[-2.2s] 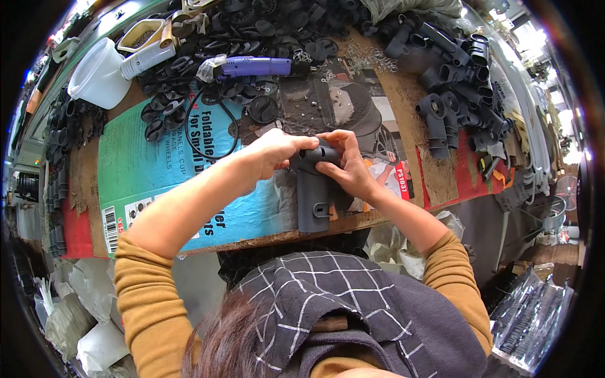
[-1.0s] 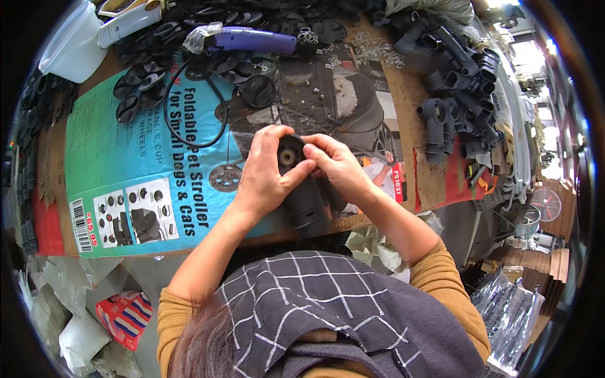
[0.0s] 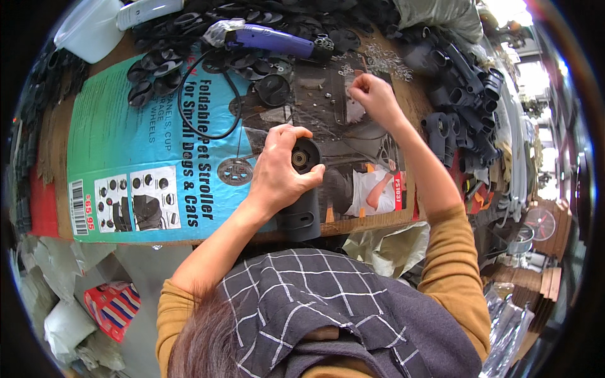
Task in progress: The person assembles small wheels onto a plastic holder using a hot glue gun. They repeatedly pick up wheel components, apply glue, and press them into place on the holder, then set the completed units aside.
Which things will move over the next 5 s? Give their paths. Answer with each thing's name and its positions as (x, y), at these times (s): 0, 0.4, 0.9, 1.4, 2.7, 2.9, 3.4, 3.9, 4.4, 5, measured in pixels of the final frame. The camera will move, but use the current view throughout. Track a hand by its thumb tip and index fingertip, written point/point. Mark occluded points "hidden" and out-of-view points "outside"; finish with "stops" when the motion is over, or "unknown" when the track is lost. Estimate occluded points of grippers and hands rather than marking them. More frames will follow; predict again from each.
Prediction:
purple electric screwdriver: (269, 41) (269, 41) (269, 41) (269, 41) (436, 137) (434, 141) (430, 148) (419, 162) (395, 162) (388, 139)
left hand: (317, 168)/(304, 134) (315, 170)/(300, 133) (323, 164)/(302, 132) (317, 163)/(310, 157) (317, 161)/(310, 157) (317, 161)/(310, 158) (319, 162)/(311, 158) (320, 163)/(309, 153) (322, 166)/(310, 132) (321, 169)/(312, 136)
right hand: (349, 91)/(352, 89) (306, 157)/(309, 150) (322, 89)/(328, 86) (312, 127)/(321, 118) (472, 148)/(396, 111) (471, 152)/(396, 118) (474, 162)/(399, 118) (437, 198)/(410, 99) (385, 198)/(369, 96) (385, 190)/(343, 78)

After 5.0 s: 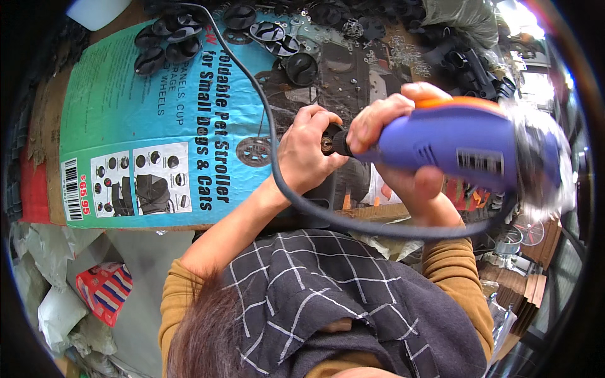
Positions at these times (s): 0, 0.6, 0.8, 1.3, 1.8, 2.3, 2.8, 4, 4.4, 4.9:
gray plastic hinge assembly: (322, 184) (318, 180) (332, 116) (468, 131) hidden hidden hidden hidden hidden hidden
purple electric screwdriver: (452, 146) (282, 13) (293, 13) stops
gray holder with round gear head: hidden hidden hidden hidden hidden (30, 114) (92, 157) (188, 161) stops
gray holder with round gear head: hidden hidden hidden hidden hidden hidden (71, 148) (167, 118) stops
gray holder with round gear head: hidden hidden hidden hidden hidden hidden hidden (37, 180) (128, 161) (128, 161)
gray holder with round gear head: hidden hidden hidden hidden hidden hidden hidden (29, 181) (104, 133) (104, 133)
left hand: (342, 155)/(335, 121) (327, 140)/(325, 123) (317, 81)/(315, 64) (302, 112)/(292, 96) (65, 120)/(49, 120) (37, 121)/(27, 123) (118, 180)/(100, 155) (48, 202)/(37, 194) (46, 164)/(44, 150) (16, 215)/(15, 219)
right hand: (444, 193)/(403, 74) (290, 30)/(303, 2) (322, 136)/(352, 82) (462, 125)/(469, 131) (144, 114)/(117, 71) (112, 119)/(112, 84) (99, 85)/(107, 80) (104, 102)/(109, 80) (110, 99)/(110, 78) (104, 104)/(109, 83)

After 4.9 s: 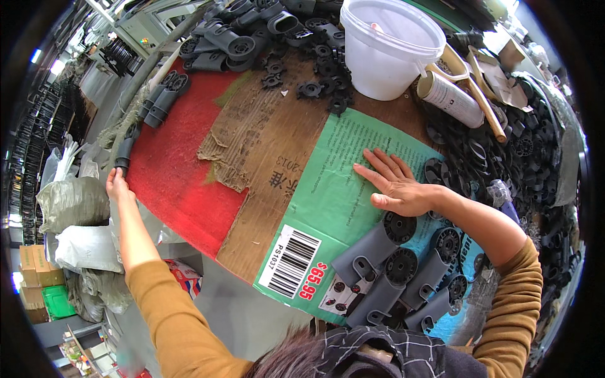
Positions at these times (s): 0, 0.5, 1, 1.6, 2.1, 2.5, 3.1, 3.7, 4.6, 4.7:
gray holder with round gear head: (439, 306) (439, 306) (439, 306) (439, 306) (432, 310) (465, 312) (478, 313) stops
gray holder with round gear head: (127, 149) (291, 205) (333, 219) stops
gray holder with round gear head: (166, 99) (166, 99) (167, 100) (251, 165) (307, 221) stops
gray holder with round gear head: (155, 96) (155, 96) (158, 92) (226, 142) (276, 179) stops
tangled bunch of metal springs: hidden hidden hidden hidden hidden (537, 251) (529, 230) (529, 243) (511, 246) (508, 241)
left hand: (118, 167)/(113, 167) (267, 253)/(257, 241) (140, 104)/(132, 112) (213, 176)/(207, 169) (352, 281)/(342, 260) (461, 312)/(463, 293) (489, 287)/(495, 260) (518, 257)/(516, 234) (511, 232)/(494, 245) (512, 228)/(493, 241)

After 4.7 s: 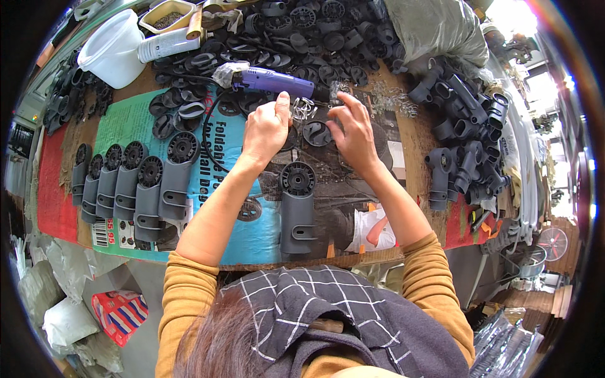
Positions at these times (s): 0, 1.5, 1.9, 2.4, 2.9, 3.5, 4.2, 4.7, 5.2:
gray holder with round gear head: (298, 208) (298, 208) (307, 206) (307, 208) (307, 207) (304, 209) (304, 209) (304, 209) (305, 220)
black round socket joint: hidden hidden hidden hidden hidden hidden (332, 83) (349, 187) (307, 186)
tangled bunch of metal springs: (302, 110) (346, 95) (346, 95) (346, 95) hidden hidden hidden hidden hidden
single metal coil spring: hidden (323, 169) (307, 174) (306, 178) (306, 178) (306, 178) (306, 178) (306, 178) hidden
left hand: (286, 92)/(286, 122) (309, 201)/(285, 143) (315, 204)/(292, 154) (314, 213)/(294, 161) (316, 220)/(296, 168) (311, 179)/(288, 143) (305, 136)/(289, 110) (309, 205)/(292, 151) (310, 214)/(291, 168)
right hand: (326, 125)/(332, 117) (336, 168)/(329, 162) (313, 179)/(306, 167) (331, 120)/(336, 118) (352, 53)/(351, 40) (373, 70)/(375, 69) (343, 95)/(345, 77) (351, 199)/(355, 181) (314, 194)/(309, 172)

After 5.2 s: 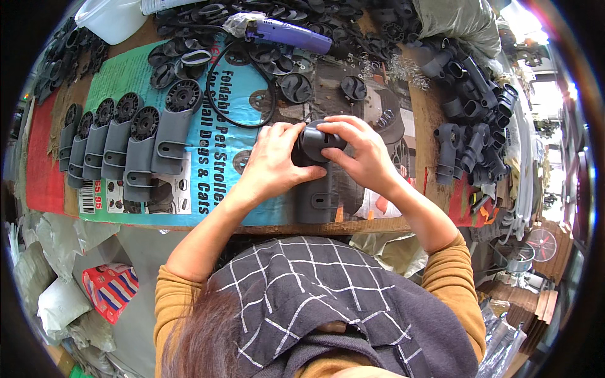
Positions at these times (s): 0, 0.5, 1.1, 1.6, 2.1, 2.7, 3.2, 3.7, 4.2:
gray holder with round gear head: (314, 180) (315, 185) (321, 191) (338, 181) (318, 177) (315, 185) stops
black round socket joint: (320, 143) (318, 144) (330, 157) (338, 164) (317, 143) (311, 153) (316, 153) (323, 143) (323, 143)
left hand: (319, 174)/(301, 125) (307, 163)/(301, 134) (335, 144)/(318, 140) (354, 186)/(331, 150) (334, 150)/(308, 120) (326, 164)/(320, 135) (329, 168)/(313, 129) (337, 159)/(322, 120) (335, 160)/(320, 119)
right hand: (326, 152)/(322, 128) (317, 161)/(315, 137) (327, 172)/(338, 129) (336, 196)/(334, 168) (321, 171)/(324, 151) (325, 147)/(319, 143) (354, 68)/(356, 67) (353, 67)/(354, 66) (326, 150)/(329, 144)

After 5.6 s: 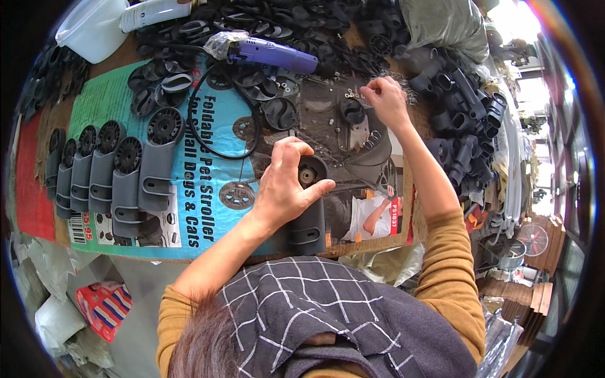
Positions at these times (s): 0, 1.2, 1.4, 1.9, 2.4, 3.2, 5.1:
purple electric screwdriver: (269, 54) (399, 112) (423, 126) (442, 160) (433, 197) (402, 195) (314, 56)
gray holder with round gear head: (307, 206) (308, 211) (308, 211) (308, 211) (309, 212) (310, 213) (454, 146)
left hand: (328, 184)/(308, 151) (321, 176)/(319, 167) (321, 175)/(321, 166) (320, 177)/(321, 167) (320, 181)/(313, 170) (316, 180)/(317, 152) (173, 141)/(152, 97)
right hand: (358, 92)/(364, 91) (353, 121)/(390, 97) (400, 124)/(409, 103) (466, 171)/(440, 111) (451, 227)/(391, 141) (407, 279)/(393, 153) (442, 142)/(451, 140)

